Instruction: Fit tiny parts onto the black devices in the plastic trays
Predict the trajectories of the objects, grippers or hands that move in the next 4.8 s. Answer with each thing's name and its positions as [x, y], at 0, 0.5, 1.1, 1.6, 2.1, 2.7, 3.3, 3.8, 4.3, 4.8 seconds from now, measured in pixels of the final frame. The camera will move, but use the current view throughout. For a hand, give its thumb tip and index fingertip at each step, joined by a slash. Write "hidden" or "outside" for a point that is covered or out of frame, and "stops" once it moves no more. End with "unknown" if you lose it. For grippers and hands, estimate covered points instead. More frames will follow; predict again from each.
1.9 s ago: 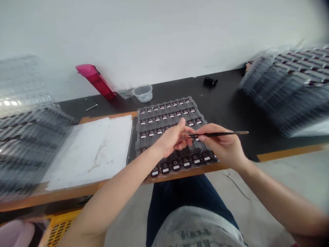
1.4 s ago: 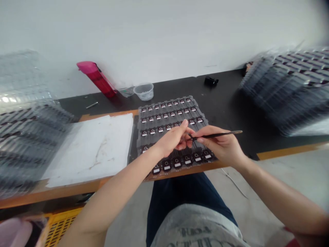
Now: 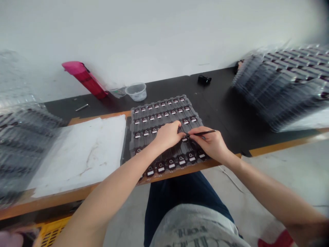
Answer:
black tweezers: [200, 134] [212, 127] [202, 130] [199, 133] [199, 136] [198, 131] [194, 136] [198, 133] [203, 130] [190, 132]
left hand: [186, 134]/[182, 127] [186, 133]/[181, 127] [170, 114]/[184, 130] [172, 118]/[185, 135] [175, 120]/[184, 142] [175, 128]/[173, 130] [176, 136]/[174, 129] [177, 138]/[174, 129] [177, 132]/[173, 128] [162, 116]/[175, 131]
right hand: [193, 135]/[189, 134] [199, 130]/[196, 128] [188, 133]/[185, 129] [185, 139]/[181, 136] [185, 142]/[181, 139] [186, 134]/[184, 132] [184, 138]/[181, 137] unknown

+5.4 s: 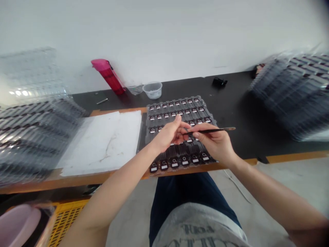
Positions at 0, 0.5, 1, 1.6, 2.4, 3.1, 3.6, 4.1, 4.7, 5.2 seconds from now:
black tweezers: [208, 131] [200, 132] [197, 134] [196, 133] [197, 134] [213, 124] [201, 129] [198, 131] [184, 129] [181, 129]
left hand: [180, 113]/[192, 129] [182, 133]/[179, 127] [182, 136]/[180, 129] stops
right hand: [195, 133]/[191, 130] [191, 135]/[188, 134] [189, 136]/[186, 136] [188, 136]/[185, 134] [188, 137]/[185, 136] [199, 127]/[195, 124] [188, 131]/[185, 129] [187, 134]/[183, 131] [177, 134]/[174, 132] [175, 134]/[172, 132]

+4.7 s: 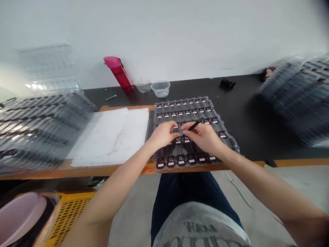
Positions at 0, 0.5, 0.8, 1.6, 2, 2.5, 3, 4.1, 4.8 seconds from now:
black tweezers: [192, 128] [189, 127] [189, 128] [201, 121] [201, 126] [195, 132] [194, 137] [184, 133] [181, 136]
left hand: [180, 134]/[178, 129] [179, 136]/[178, 132] [179, 136]/[178, 132] [180, 134]/[179, 128] [167, 110]/[182, 122] [167, 109]/[183, 123] [172, 112]/[186, 127] [171, 137]/[167, 131] [172, 137]/[168, 131]
right hand: [185, 131]/[182, 130] [183, 132]/[180, 130] [183, 133]/[180, 131] [190, 126]/[188, 123] [189, 129]/[185, 125] [185, 135]/[180, 132] [186, 141]/[178, 140] [176, 137]/[173, 136] [174, 139]/[170, 140]

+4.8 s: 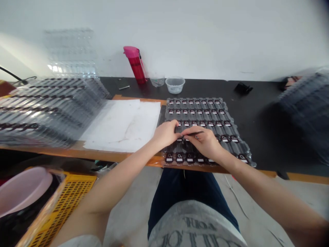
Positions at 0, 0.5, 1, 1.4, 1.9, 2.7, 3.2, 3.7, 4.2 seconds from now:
black tweezers: [193, 134] [191, 135] [208, 125] [210, 126] [203, 133] [204, 135] [204, 139] stops
left hand: [182, 134]/[178, 127] [183, 134]/[178, 127] [182, 128]/[178, 125] [176, 111]/[185, 122] [184, 115]/[190, 128] [182, 113]/[190, 127] [181, 113]/[190, 126] [180, 116]/[189, 125] [181, 117]/[189, 125]
right hand: [187, 136]/[182, 136] [186, 137]/[181, 136] [197, 128]/[194, 125] [197, 129]/[194, 125] [192, 138]/[186, 135] [194, 139]/[188, 136] [194, 141]/[187, 139] stops

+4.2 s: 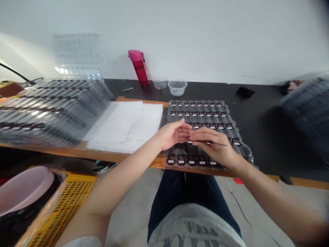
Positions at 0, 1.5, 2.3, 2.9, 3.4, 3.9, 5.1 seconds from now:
black tweezers: [207, 142] [211, 139] [211, 141] [212, 140] [211, 135] [188, 135] [206, 130]
left hand: [183, 120]/[191, 128] [187, 130]/[188, 125] [187, 130]/[188, 125] [186, 129]/[188, 125] [182, 126]/[184, 126] [172, 134]/[170, 131] [174, 132]/[170, 128]
right hand: [197, 143]/[191, 141] [198, 139]/[194, 135] [198, 141]/[194, 136] [199, 141]/[194, 137] [197, 137]/[193, 134] [180, 137]/[177, 137] [194, 134]/[191, 130]

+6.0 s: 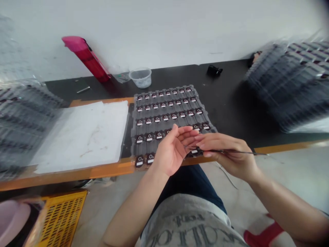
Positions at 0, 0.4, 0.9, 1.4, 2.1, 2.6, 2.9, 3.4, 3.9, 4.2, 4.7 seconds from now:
black tweezers: [227, 151] [226, 151] [225, 152] [223, 152] [225, 152] [242, 143] [258, 143] [257, 149] [253, 150] [254, 151] [281, 149]
left hand: [176, 124]/[192, 129] [177, 125]/[193, 129] [176, 126]/[192, 130] [175, 127]/[190, 131] [177, 127]/[192, 131] [181, 128]/[194, 133] [201, 135]/[200, 137] [220, 138]/[217, 125] [222, 141]/[216, 127] [220, 141]/[215, 128] [208, 108]/[212, 124]
right hand: [206, 155]/[201, 149] [205, 154]/[200, 149] [205, 154]/[200, 148] [203, 154]/[197, 150] [203, 155]/[198, 149] [219, 146]/[217, 141] [237, 143]/[233, 138] [235, 147]/[230, 142] [234, 148]/[229, 143] [235, 149]/[230, 143] [249, 147]/[250, 141]

